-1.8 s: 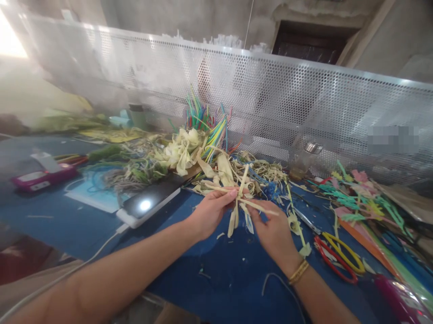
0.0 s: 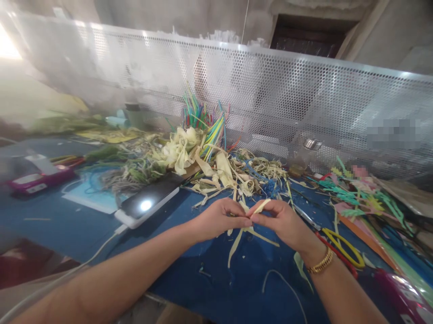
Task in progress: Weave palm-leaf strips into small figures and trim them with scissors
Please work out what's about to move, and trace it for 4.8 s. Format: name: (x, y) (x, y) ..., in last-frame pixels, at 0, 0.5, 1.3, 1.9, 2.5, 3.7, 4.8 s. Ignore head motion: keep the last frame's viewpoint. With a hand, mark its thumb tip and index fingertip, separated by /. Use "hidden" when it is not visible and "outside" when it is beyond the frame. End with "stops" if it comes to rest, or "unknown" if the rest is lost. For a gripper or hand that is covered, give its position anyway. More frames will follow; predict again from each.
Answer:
woven palm-leaf strip figure: (246, 222) (246, 218) (244, 201) (244, 207) (243, 209) (242, 197) (243, 220)
left hand: (255, 224)/(249, 232) (253, 226)/(255, 231) (243, 206)/(250, 202) (248, 208)/(256, 215) (244, 203)/(248, 215) (244, 205)/(239, 193) (249, 223)/(249, 233)
right hand: (252, 217)/(247, 217) (253, 206)/(250, 207) (265, 195)/(261, 194) (271, 191)/(254, 199) (262, 200)/(261, 197) (266, 199)/(267, 198) (257, 204)/(259, 207)

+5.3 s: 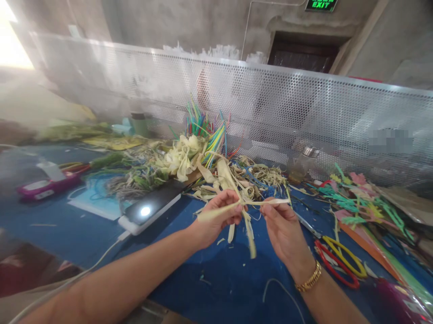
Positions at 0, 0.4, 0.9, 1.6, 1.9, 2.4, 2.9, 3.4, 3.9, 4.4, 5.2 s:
woven palm-leaf strip figure: (243, 204) (248, 214) (245, 223) (248, 218) (245, 215) (246, 221) (245, 211) (246, 222) (242, 207) (243, 209) (242, 204)
left hand: (245, 208)/(240, 203) (248, 213)/(251, 212) (251, 224)/(248, 226) (248, 212)/(252, 220) (248, 208)/(253, 214) (251, 219)/(247, 226) (245, 209)/(247, 211) (250, 223)/(247, 224) (248, 217)/(248, 208) (248, 218)/(243, 212) (247, 214)/(248, 211)
right hand: (266, 206)/(269, 209) (256, 206)/(249, 208) (254, 211)/(255, 217) (257, 207)/(251, 207) (255, 214)/(252, 207) (260, 207)/(256, 212) (258, 208)/(252, 202) (252, 215)/(253, 220) (256, 206)/(251, 203) (242, 218)/(242, 211) (246, 214)/(246, 216)

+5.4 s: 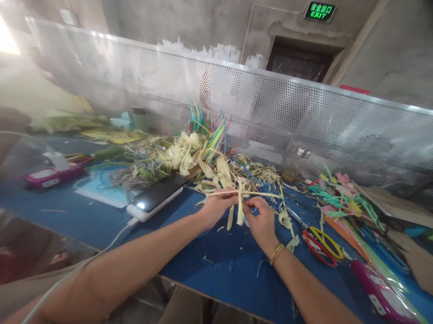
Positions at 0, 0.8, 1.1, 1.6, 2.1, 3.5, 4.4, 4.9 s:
woven palm-leaf strip figure: (240, 193) (238, 194) (239, 194) (214, 159) (213, 160) (220, 169) (217, 166) (240, 187)
left hand: (243, 199)/(245, 197) (243, 200)/(241, 197) (243, 201)/(241, 196) (220, 162)/(217, 161) (218, 162)/(214, 163) (226, 173)/(222, 173) (223, 169)/(221, 170) (244, 192)/(245, 192)
right hand: (243, 204)/(244, 208) (241, 206)/(244, 212) (246, 205)/(248, 196) (239, 234)/(227, 229) (238, 190)/(231, 179) (232, 175)/(238, 162) (231, 176)/(223, 172) (256, 188)/(249, 188)

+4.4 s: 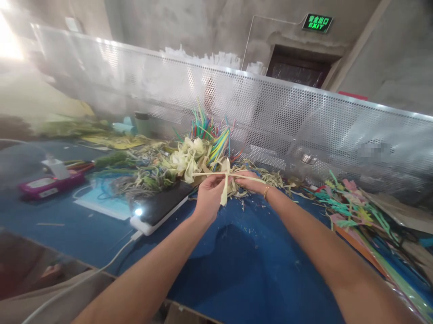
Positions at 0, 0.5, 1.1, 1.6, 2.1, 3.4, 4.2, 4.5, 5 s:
woven palm-leaf strip figure: (227, 175) (251, 197) (253, 213) (261, 211) (259, 206) (265, 212) (253, 203) (253, 204) (258, 210)
left hand: (234, 179)/(230, 179) (256, 203)/(257, 202) (261, 214)/(260, 215) (266, 222)/(263, 215) (261, 208)/(260, 212) (266, 222)/(265, 209) (253, 205)/(251, 204) (251, 202)/(250, 204) (258, 209)/(258, 209)
right hand: (238, 183)/(229, 179) (268, 198)/(259, 197) (261, 212)/(258, 210) (271, 210)/(267, 212) (267, 212)/(264, 206) (272, 213)/(271, 216) (261, 218)/(256, 214) (264, 216)/(257, 213) (263, 216)/(261, 216)

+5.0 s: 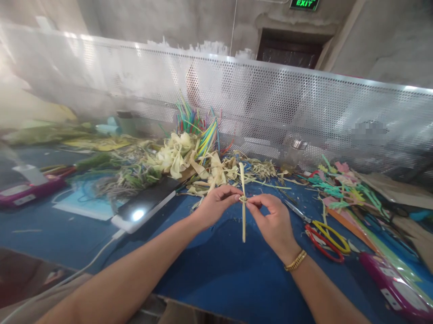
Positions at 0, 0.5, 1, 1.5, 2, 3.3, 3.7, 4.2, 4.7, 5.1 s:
left hand: (242, 198)/(244, 198) (244, 199)/(240, 196) (244, 199)/(240, 197) (246, 204)/(240, 197) (243, 197)/(237, 194) (243, 205)/(244, 196) (247, 209)/(250, 196) (242, 206)/(249, 198) (244, 198)/(244, 192) (240, 193)/(238, 189)
right hand: (248, 204)/(246, 205) (248, 204)/(245, 207) (248, 205)/(247, 208) (248, 205)/(246, 207) (243, 209)/(242, 205) (248, 201)/(250, 203) (246, 202)/(247, 207) (247, 202)/(246, 208) (252, 198)/(249, 203) (248, 206)/(239, 197)

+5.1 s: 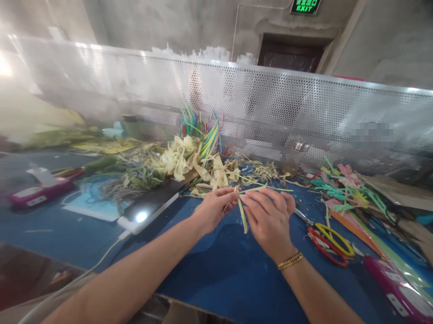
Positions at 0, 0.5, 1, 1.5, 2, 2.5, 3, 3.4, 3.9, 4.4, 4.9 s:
woven palm-leaf strip figure: (239, 195) (243, 199) (246, 201) (246, 202) (246, 202) (244, 203) (236, 196) (233, 197) (240, 203) (241, 201) (245, 201)
left hand: (241, 195)/(240, 191) (246, 200)/(245, 195) (244, 207)/(249, 203) (248, 211)/(247, 200) (244, 204)/(246, 200) (248, 206)/(248, 199) (240, 195)/(238, 190) (238, 194)/(234, 191) (241, 201)/(237, 198) (242, 198)/(239, 200) (243, 203)/(242, 204)
right hand: (249, 208)/(240, 198) (248, 209)/(240, 205) (246, 205)/(250, 200) (248, 203)/(247, 207) (247, 204)/(246, 206) (247, 205)/(247, 206) (264, 196)/(267, 191) (242, 215)/(232, 211) (244, 209)/(243, 214) (244, 209)/(242, 213) (247, 207)/(247, 217)

